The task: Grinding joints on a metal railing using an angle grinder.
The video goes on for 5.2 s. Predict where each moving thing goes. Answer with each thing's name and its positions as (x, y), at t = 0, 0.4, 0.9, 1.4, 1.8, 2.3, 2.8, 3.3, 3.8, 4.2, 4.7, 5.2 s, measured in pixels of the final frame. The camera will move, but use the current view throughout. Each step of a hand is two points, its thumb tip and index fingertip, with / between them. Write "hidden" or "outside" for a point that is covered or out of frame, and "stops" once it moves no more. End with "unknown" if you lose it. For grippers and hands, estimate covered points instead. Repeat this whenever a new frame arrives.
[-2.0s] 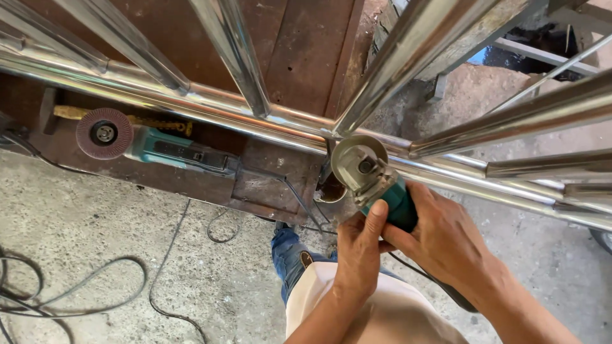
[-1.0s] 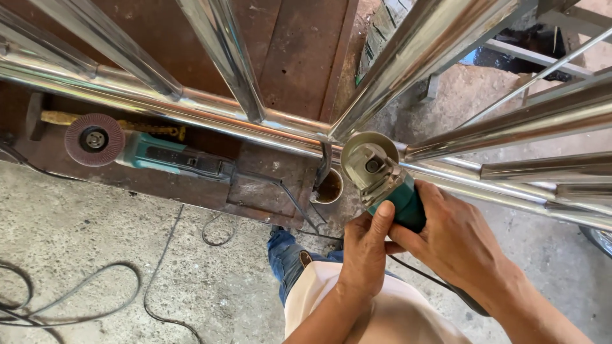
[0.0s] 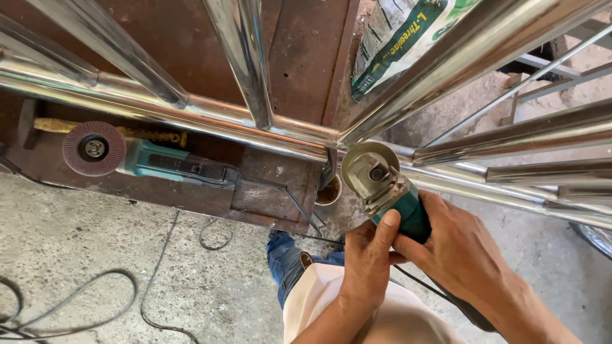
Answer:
teal and black angle grinder with thin gray disc: (399, 204) (395, 207) (391, 207) (393, 204) (394, 201) (406, 202) (413, 211) (418, 211) (421, 214) (421, 215) (416, 216) (428, 215)
left hand: (391, 218)/(405, 217) (389, 220)/(403, 226) (383, 215)/(396, 217) (389, 214)/(395, 216) (393, 207)/(392, 218) (412, 209)/(399, 221) (417, 217)/(401, 229) (421, 218)/(406, 232) (429, 221)/(405, 231) (432, 220)/(408, 237) (414, 226)/(406, 240) (419, 226)/(425, 232)
right hand: (398, 241)/(414, 209) (394, 245)/(410, 202) (389, 238)/(403, 202) (392, 235)/(405, 195) (392, 226)/(401, 194) (395, 227)/(404, 197) (405, 232)/(410, 204) (407, 233)/(416, 204) (404, 234)/(411, 215) (404, 233)/(410, 218) (409, 239)/(420, 212) (424, 247)/(440, 207)

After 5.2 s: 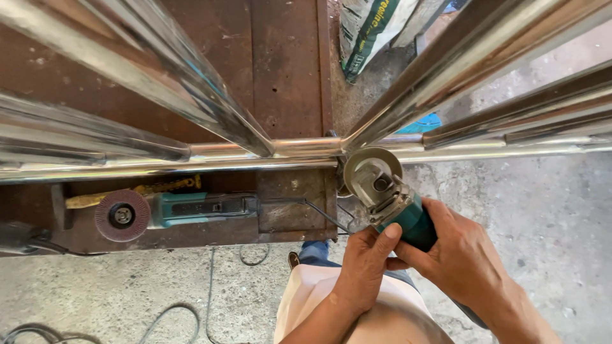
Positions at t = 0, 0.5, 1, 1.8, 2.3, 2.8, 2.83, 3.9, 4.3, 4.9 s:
teal and black angle grinder with thin gray disc: (404, 215) (393, 218) (384, 216) (358, 223) (431, 247) (482, 241) (479, 240) (480, 223) (490, 229) (489, 229)
left hand: (393, 230)/(406, 231) (380, 231)/(398, 234) (370, 228)/(390, 235) (339, 236)/(356, 245) (416, 255)/(424, 257) (487, 251)/(473, 250) (485, 250)/(472, 249) (495, 236)/(473, 239) (499, 243)/(478, 240) (496, 244)/(484, 246)
right hand: (402, 249)/(417, 206) (389, 249)/(406, 210) (378, 248)/(396, 208) (351, 248)/(371, 214) (420, 275)/(440, 247) (470, 260)/(461, 232) (469, 258)/(459, 230) (468, 245)/(456, 229) (480, 252)/(471, 225) (482, 254)/(468, 227)

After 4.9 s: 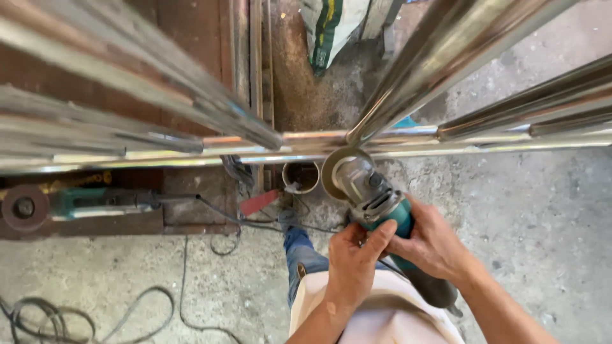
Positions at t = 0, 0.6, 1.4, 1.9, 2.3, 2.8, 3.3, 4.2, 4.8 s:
teal and black angle grinder with thin gray disc: (390, 214) (389, 218) (387, 222) (391, 224) (393, 224) (400, 227) (401, 223) (416, 223) (412, 225)
left hand: (388, 229)/(389, 230) (383, 228)/(389, 230) (376, 231)/(388, 232) (382, 235)/(391, 232) (380, 234)/(394, 235) (384, 235)/(403, 234) (382, 231)/(403, 239) (391, 229)/(419, 238) (392, 233)/(413, 241)
right hand: (381, 238)/(376, 213) (379, 237)/(379, 215) (376, 240)/(388, 225) (380, 246)/(390, 225) (383, 246)/(397, 229) (390, 250)/(413, 237) (391, 247)/(417, 237) (407, 248)/(434, 238) (404, 252)/(431, 238)

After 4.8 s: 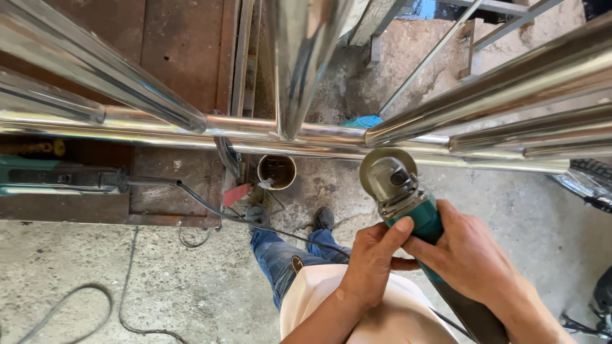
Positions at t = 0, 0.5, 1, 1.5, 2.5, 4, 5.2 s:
teal and black angle grinder with thin gray disc: (418, 218) (409, 213) (399, 204) (404, 203) (407, 207) (417, 215) (411, 213)
left hand: (403, 224)/(416, 234) (399, 218)/(408, 227) (409, 209)/(397, 220) (417, 209)/(396, 229) (411, 213)/(403, 219) (424, 219)/(414, 224) (405, 213)/(407, 224)
right hand: (408, 244)/(433, 232) (400, 236)/(415, 223) (390, 224)/(387, 211) (391, 224)/(385, 210) (396, 224)/(395, 206) (401, 232)/(402, 218) (403, 231)/(412, 220)

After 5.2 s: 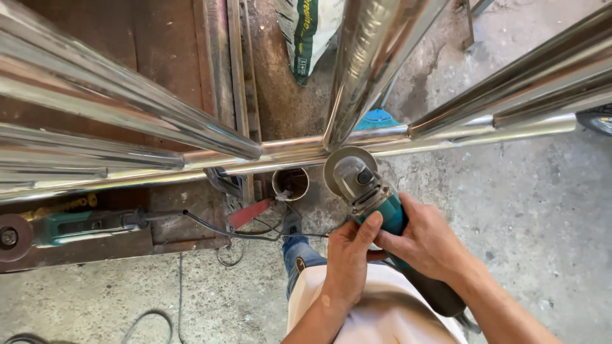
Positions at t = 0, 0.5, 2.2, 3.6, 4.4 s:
teal and black angle grinder with thin gray disc: (384, 215) (385, 211) (395, 206) (385, 228) (385, 226)
left hand: (373, 219)/(385, 226) (372, 213)/(385, 223) (322, 113)/(333, 112) (377, 229)/(387, 239) (375, 229)/(387, 239)
right hand: (378, 235)/(390, 222) (376, 233)/(395, 220) (400, 210)/(399, 188) (383, 242)/(382, 227) (383, 244)/(380, 229)

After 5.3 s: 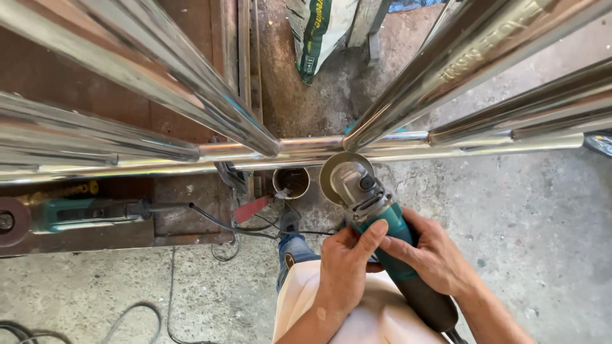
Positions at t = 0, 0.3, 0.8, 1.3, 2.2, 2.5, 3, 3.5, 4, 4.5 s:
teal and black angle grinder with thin gray disc: (385, 225) (385, 222) (390, 223) (394, 228) (397, 229) (396, 230) (404, 226) (410, 224) (392, 227) (370, 219)
left hand: (380, 228)/(384, 236) (381, 225)/(383, 236) (388, 226)/(384, 237) (386, 229)/(395, 235) (383, 234)/(400, 242) (380, 229)/(399, 236) (386, 227)/(406, 238) (395, 223)/(415, 233) (379, 228)/(395, 235) (371, 222)/(369, 229)
right hand: (382, 241)/(378, 230) (382, 240)/(378, 231) (383, 242)/(377, 222) (387, 246)/(390, 230) (396, 252)/(403, 233) (391, 248)/(400, 228) (399, 246)/(408, 229) (408, 242)/(415, 233) (388, 244)/(394, 232) (369, 235)/(361, 218)

